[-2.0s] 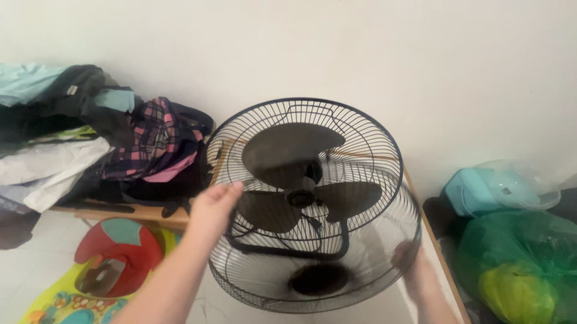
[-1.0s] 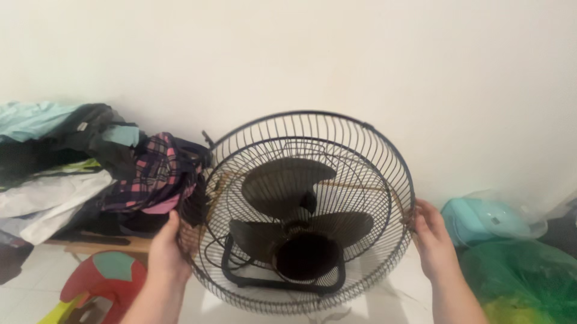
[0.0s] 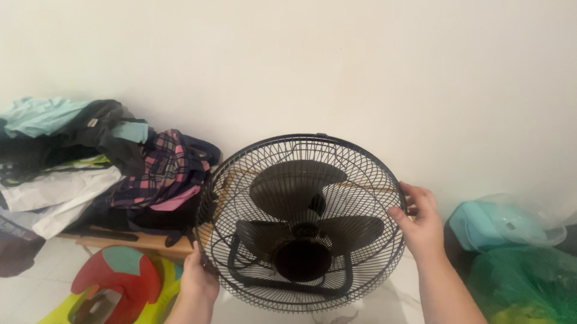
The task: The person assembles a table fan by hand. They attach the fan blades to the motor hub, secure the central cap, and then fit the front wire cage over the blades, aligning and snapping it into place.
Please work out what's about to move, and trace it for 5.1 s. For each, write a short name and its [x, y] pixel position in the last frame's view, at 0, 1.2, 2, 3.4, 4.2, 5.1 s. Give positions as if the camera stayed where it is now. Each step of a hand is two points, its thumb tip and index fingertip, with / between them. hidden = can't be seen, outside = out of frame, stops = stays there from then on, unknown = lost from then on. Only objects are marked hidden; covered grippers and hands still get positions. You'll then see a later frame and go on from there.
black wire front fan cage: [300, 230] [302, 230] [303, 230] [303, 226] [304, 221] [306, 219]
left hand: [194, 244]/[205, 242] [199, 246]/[213, 239] [201, 243]/[213, 238] [207, 241]/[210, 239] [189, 191]/[181, 181] [245, 157]/[238, 159]
right hand: [387, 208]/[401, 184] [388, 209]/[402, 184] [386, 208]/[399, 184] [401, 200]/[403, 189] [397, 191]/[396, 187] [395, 184]/[396, 194]

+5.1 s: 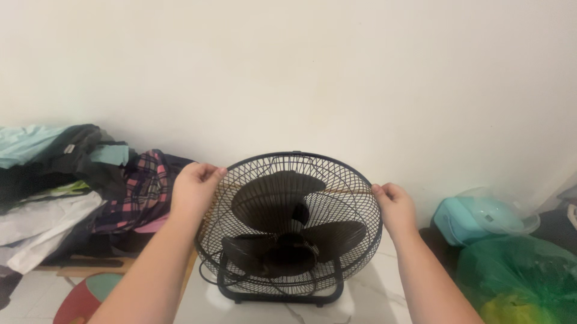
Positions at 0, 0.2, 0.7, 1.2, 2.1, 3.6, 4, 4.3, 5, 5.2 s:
left hand: [225, 171]/[218, 174] [224, 172]/[217, 175] [224, 172]/[217, 177] [224, 172]/[215, 176] [224, 172]/[212, 182] [291, 215]/[266, 151] stops
right hand: [374, 187]/[376, 196] [374, 186]/[377, 197] [351, 171]/[352, 164] [350, 167]/[355, 168] [348, 168]/[354, 169] [371, 228]/[396, 214] [369, 230]/[395, 210] [367, 232]/[389, 206] stops

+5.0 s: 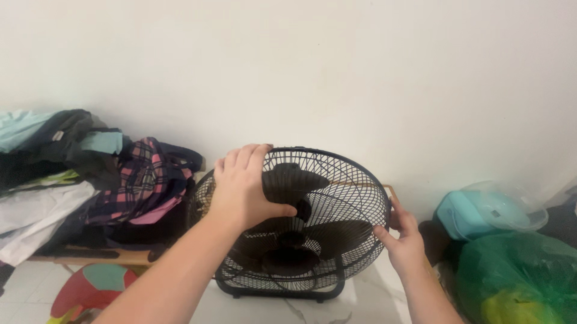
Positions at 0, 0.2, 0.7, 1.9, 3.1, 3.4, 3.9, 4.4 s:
left hand: [290, 213]/[267, 143] [292, 211]/[266, 145] [292, 213]/[269, 147] [292, 215]/[264, 146] [169, 225]/[164, 211] [201, 220]/[172, 197] [225, 247]/[173, 193] [223, 243]/[175, 203]
right hand: [373, 229]/[392, 199] [374, 228]/[392, 199] [375, 228]/[391, 202] [303, 209]/[316, 146] [301, 208]/[311, 148] stops

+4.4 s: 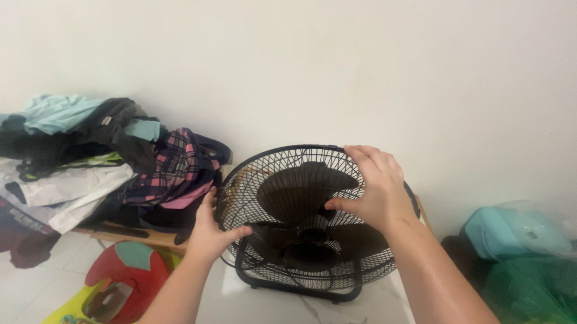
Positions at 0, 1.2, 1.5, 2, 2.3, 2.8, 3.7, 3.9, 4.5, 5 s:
left hand: [250, 232]/[209, 189] [237, 223]/[215, 199] [206, 191]/[225, 194] [211, 193]/[232, 199] [211, 195]/[232, 201] [212, 195]/[232, 202] [296, 227]/[292, 136] [296, 223]/[292, 142] stops
right hand: [329, 205]/[346, 149] [327, 205]/[346, 150] [327, 205]/[346, 150] [324, 206]/[347, 151] [323, 205]/[345, 150] [324, 206]/[346, 150] [328, 209]/[349, 152] [338, 213]/[369, 155] [386, 277]/[351, 292] [379, 269]/[348, 271]

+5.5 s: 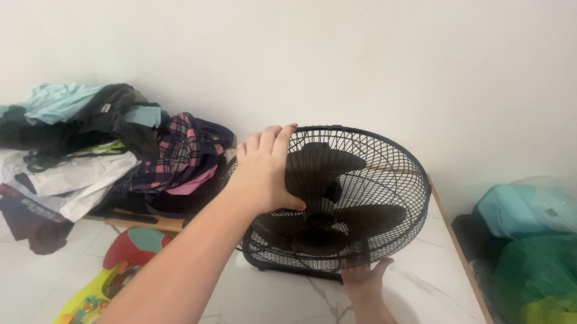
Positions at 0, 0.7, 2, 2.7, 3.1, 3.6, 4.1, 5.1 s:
left hand: [302, 208]/[289, 125] [302, 210]/[294, 124] [306, 211]/[294, 125] [302, 210]/[290, 126] [301, 213]/[288, 128] [304, 212]/[282, 124] [233, 247]/[244, 247] [256, 249]/[266, 243]
right hand: [391, 260]/[358, 250] [383, 257]/[365, 248] [386, 259]/[367, 248] [444, 239]/[439, 234] [352, 213]/[380, 126] [338, 203]/[351, 107] [333, 199]/[342, 120] [335, 200]/[339, 122]

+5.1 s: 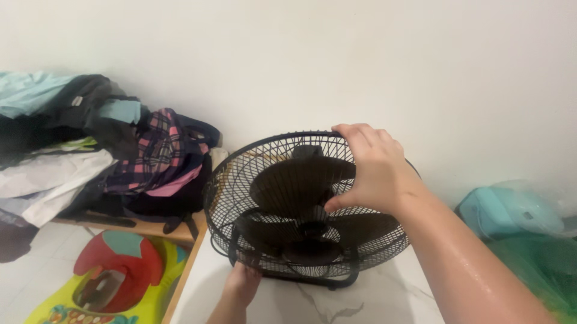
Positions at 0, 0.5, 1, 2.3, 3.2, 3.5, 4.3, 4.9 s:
left hand: [242, 252]/[253, 246] [248, 246]/[247, 248] [233, 245]/[247, 248] [213, 183]/[204, 165] [200, 180]/[203, 187] [197, 179]/[207, 184] [199, 191]/[206, 192] [207, 233]/[220, 228]
right hand: [329, 208]/[335, 126] [332, 207]/[336, 126] [331, 207]/[335, 127] [350, 251]/[346, 252] [425, 184]/[424, 189] [424, 182]/[424, 184] [438, 194]/[431, 189] [407, 219]/[424, 202]

